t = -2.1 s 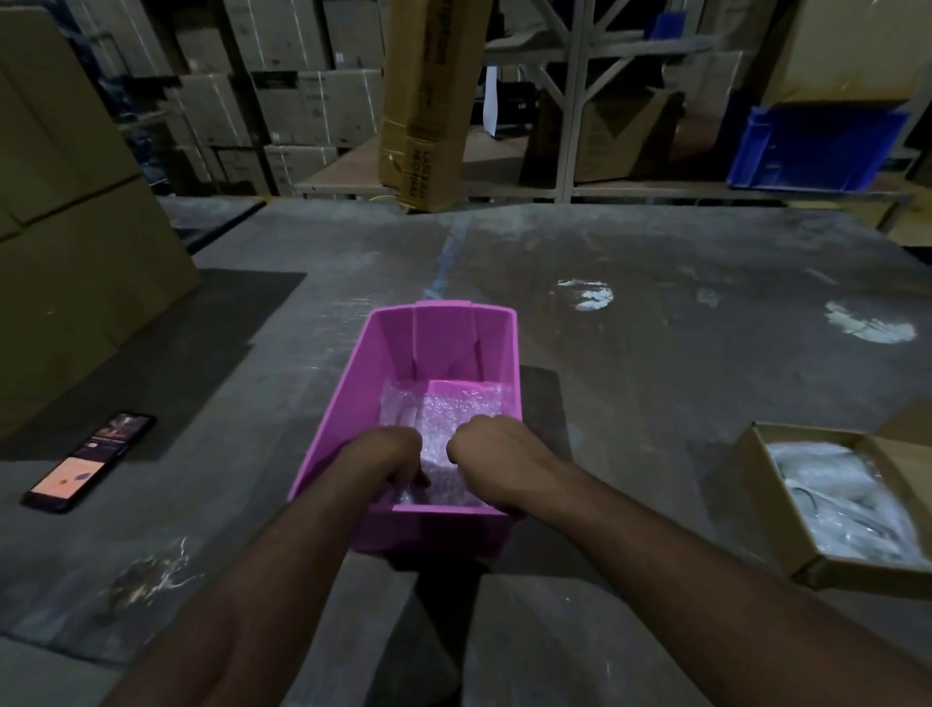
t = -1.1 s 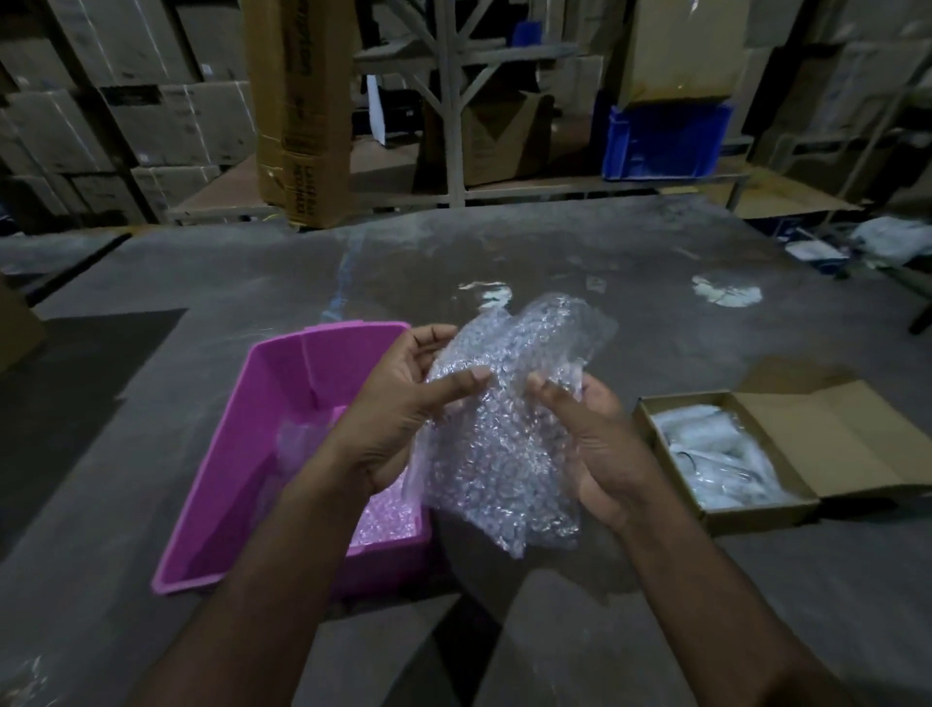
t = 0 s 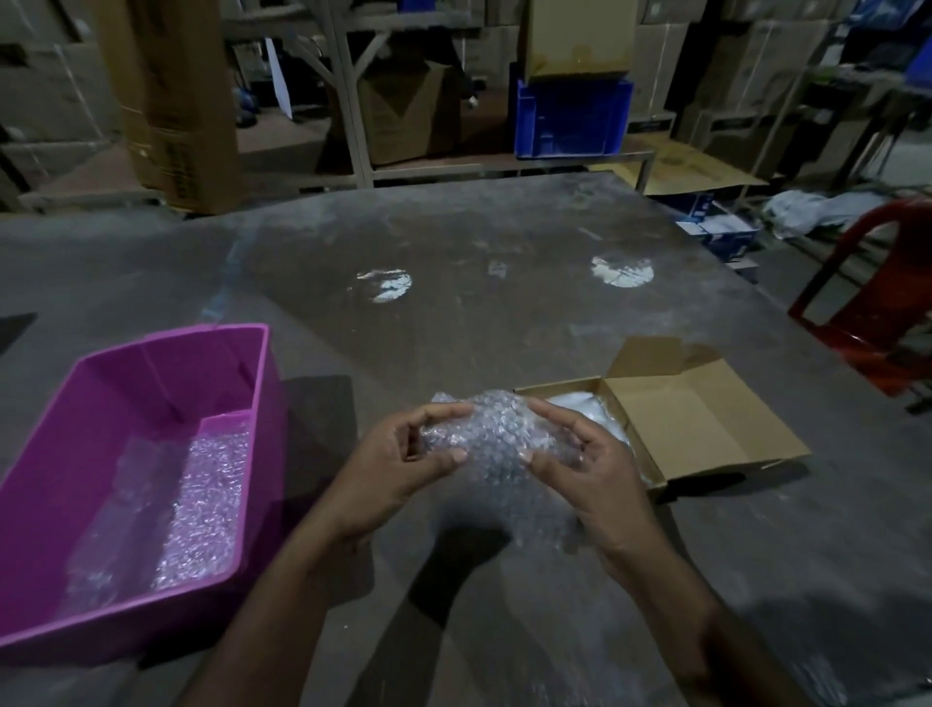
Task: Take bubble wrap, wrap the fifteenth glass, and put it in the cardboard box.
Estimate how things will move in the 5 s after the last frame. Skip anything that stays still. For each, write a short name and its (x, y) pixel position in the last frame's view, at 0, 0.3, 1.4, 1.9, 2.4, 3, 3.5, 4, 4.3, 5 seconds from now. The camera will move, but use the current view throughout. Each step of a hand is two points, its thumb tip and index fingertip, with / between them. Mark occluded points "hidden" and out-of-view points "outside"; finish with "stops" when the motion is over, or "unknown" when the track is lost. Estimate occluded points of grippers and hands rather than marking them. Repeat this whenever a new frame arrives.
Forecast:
small bubble wrap sheet: (499, 455) (508, 459) (509, 482) (495, 486) (491, 468) (495, 483) (495, 455) (500, 472) (494, 470) (505, 456)
left hand: (463, 458)/(472, 413) (483, 453)/(483, 421) (488, 451)/(489, 417) (464, 425)/(475, 408) (480, 460)/(486, 437) (456, 426)/(477, 430) (473, 444)/(478, 419) (480, 445)/(485, 439) (474, 434)/(476, 421) (485, 438)/(485, 429)
right hand: (523, 456)/(530, 405) (532, 454)/(536, 412) (536, 439)/(526, 420) (539, 427)/(519, 402) (527, 441)/(515, 444) (539, 429)/(514, 434) (528, 445)/(529, 429) (544, 429)/(517, 413) (519, 454)/(507, 424) (523, 440)/(507, 416)

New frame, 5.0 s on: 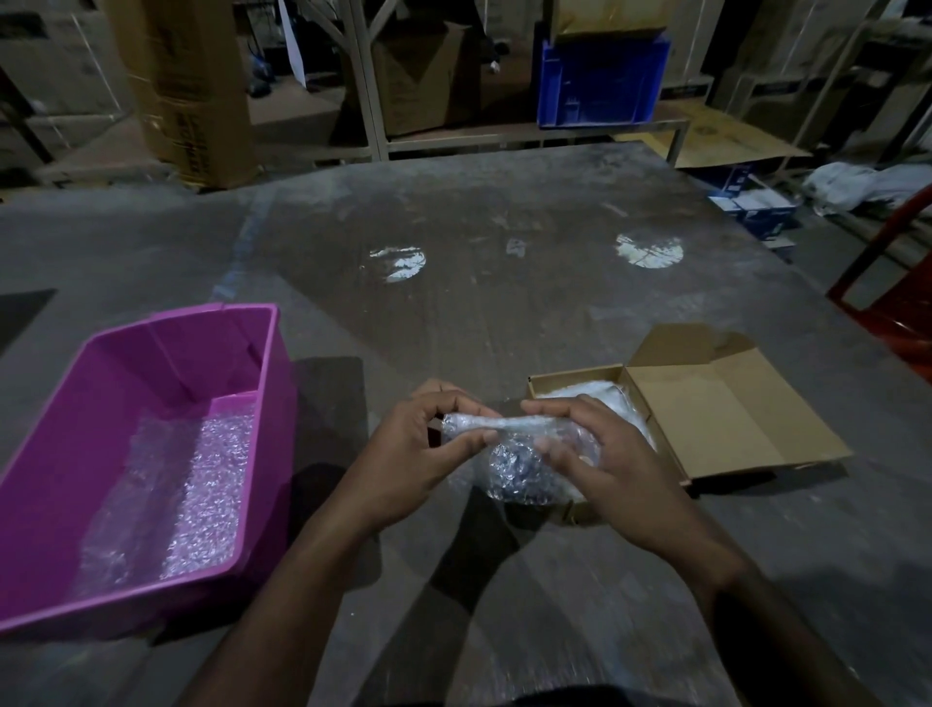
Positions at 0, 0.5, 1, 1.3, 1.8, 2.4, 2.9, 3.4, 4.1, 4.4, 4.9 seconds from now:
small bubble wrap sheet: (517, 452) (512, 461) (511, 448) (508, 435) (549, 424) (617, 393) (630, 388) (608, 408) (599, 427) (596, 433) (595, 437)
left hand: (496, 432)/(496, 422) (478, 426)/(514, 433) (501, 448)/(494, 447) (490, 424)/(499, 405) (525, 418)/(512, 417) (575, 392)/(570, 383) (612, 405)/(581, 399) (582, 403)/(584, 370) (575, 421)/(585, 403) (570, 421)/(579, 411) (573, 419)/(566, 413)
right hand: (538, 435)/(521, 409) (533, 450)/(520, 423) (521, 463)/(520, 429) (549, 434)/(546, 451) (578, 433)/(567, 415) (651, 388)/(640, 380) (648, 390)/(657, 372) (616, 412)/(620, 401) (637, 431)/(615, 419) (627, 433)/(608, 422) (628, 438)/(614, 433)

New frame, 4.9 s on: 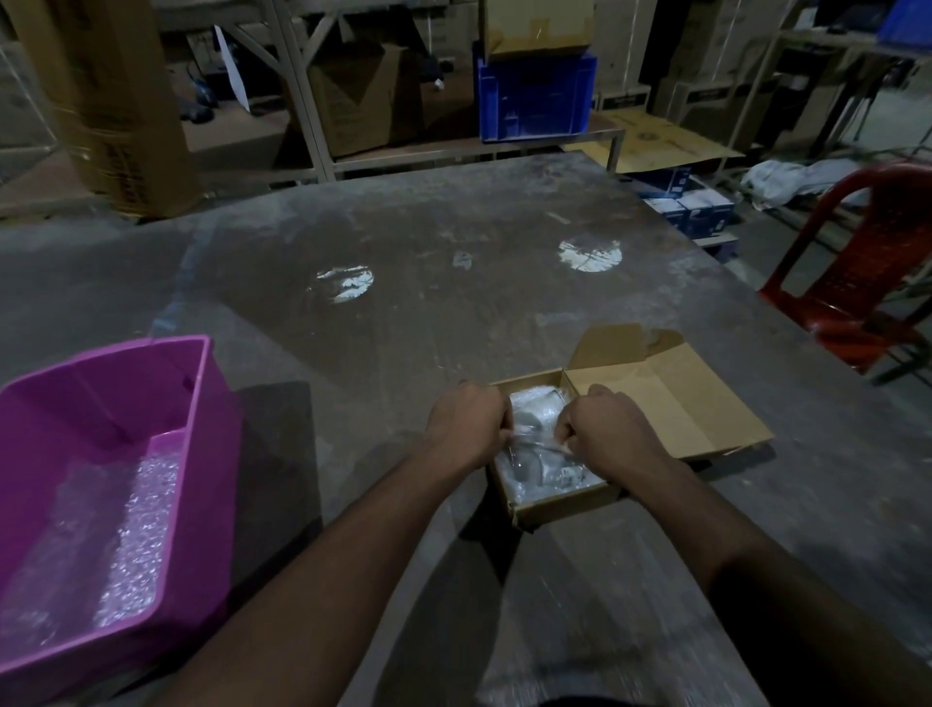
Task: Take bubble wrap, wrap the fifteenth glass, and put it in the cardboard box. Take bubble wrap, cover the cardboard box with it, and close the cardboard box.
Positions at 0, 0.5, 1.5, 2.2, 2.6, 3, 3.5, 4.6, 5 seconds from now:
large bubble wrap sheet: (99, 544) (99, 544) (99, 544) (99, 544) (99, 544) (99, 544) (99, 544) (145, 506) (71, 511)
left hand: (514, 426)/(508, 421) (507, 428)/(506, 425) (499, 427)/(515, 428) (496, 433)/(498, 430) (497, 430)/(491, 435) (455, 413)/(454, 419) (187, 447)/(197, 444) (94, 583)/(93, 521) outside/(25, 486)
right hand: (568, 440)/(555, 436) (582, 428)/(578, 419) (559, 438)/(519, 428) (543, 438)/(517, 431) (545, 435)/(517, 433) (549, 424)/(520, 422) (277, 476)/(224, 492) (138, 585)/(157, 574) (99, 430)/(102, 440)

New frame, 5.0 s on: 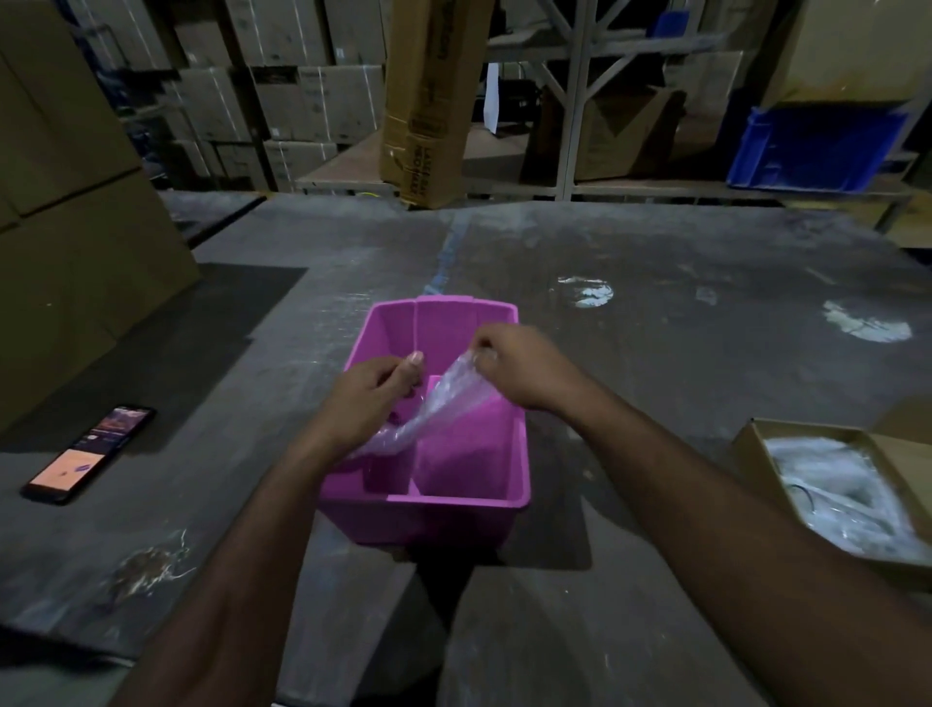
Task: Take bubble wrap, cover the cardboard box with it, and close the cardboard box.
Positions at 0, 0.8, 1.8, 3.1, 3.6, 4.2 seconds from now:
large bubble wrap sheet: (433, 408) (663, 396) (790, 467) (924, 458) (905, 413) (852, 453)
left hand: (417, 356)/(422, 379) (653, 344)/(617, 335) (757, 415)/(739, 343) (810, 377)/(802, 381) (864, 342)/(820, 373) (889, 391)/(861, 395)
right hand: (485, 353)/(478, 362) (809, 334)/(788, 334) (899, 463)/outside outside outside outside

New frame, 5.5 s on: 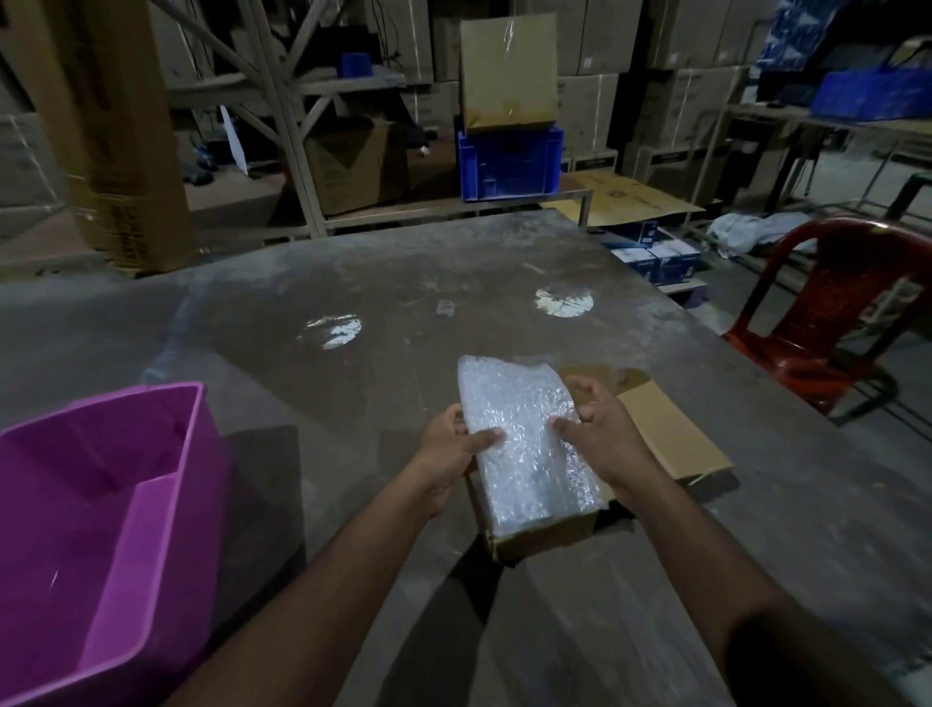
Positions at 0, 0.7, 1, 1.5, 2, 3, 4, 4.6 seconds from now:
large bubble wrap sheet: (526, 442) (522, 451) (517, 455) (519, 452) (508, 453) (507, 459) (511, 413) (518, 469)
left hand: (506, 436)/(490, 413) (515, 511)/(506, 453) (519, 522)/(496, 447) (512, 519)/(496, 446) (516, 513)/(490, 454) (484, 448)/(483, 426) (458, 373)/(468, 375) (487, 427)/(450, 384)
right hand: (549, 420)/(563, 384) (539, 499)/(541, 405) (557, 509)/(531, 429) (579, 504)/(553, 510) (542, 451)/(510, 439) (526, 437)/(508, 415) (543, 418)/(535, 420) (543, 472)/(554, 419)

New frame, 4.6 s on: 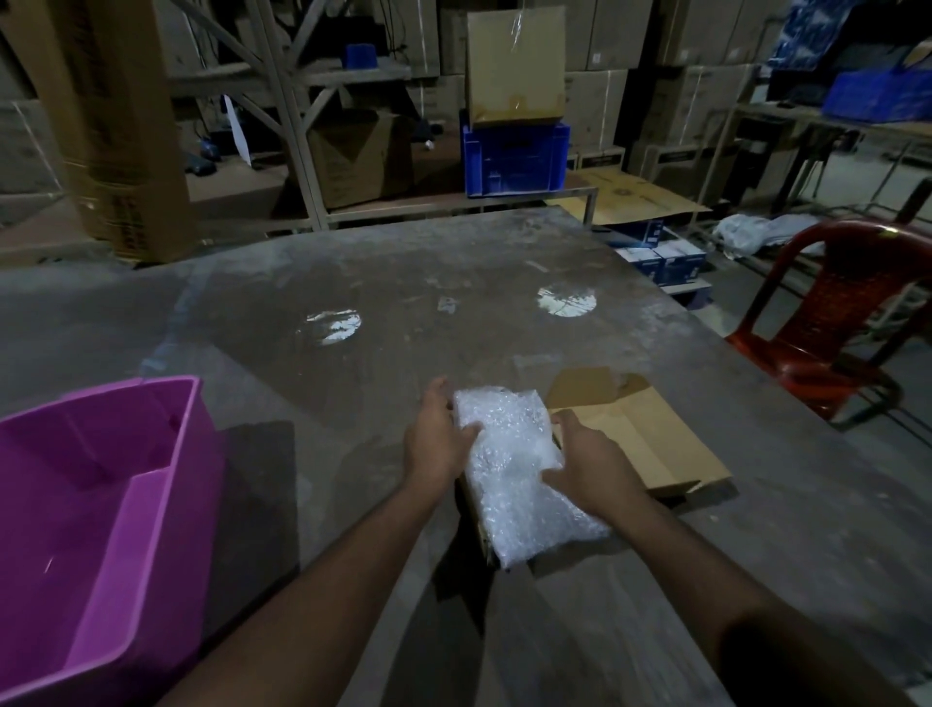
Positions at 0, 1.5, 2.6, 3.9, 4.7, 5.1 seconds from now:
left hand: (485, 427)/(449, 383) (476, 462)/(481, 433) (478, 449)/(481, 440) (503, 529)/(514, 492) (503, 527)/(515, 492) (505, 521)/(507, 469)
right hand: (541, 474)/(553, 421) (538, 437)/(506, 407) (538, 440)/(516, 425) (567, 505)/(553, 515) (547, 436)/(515, 409) (540, 432)/(516, 415)

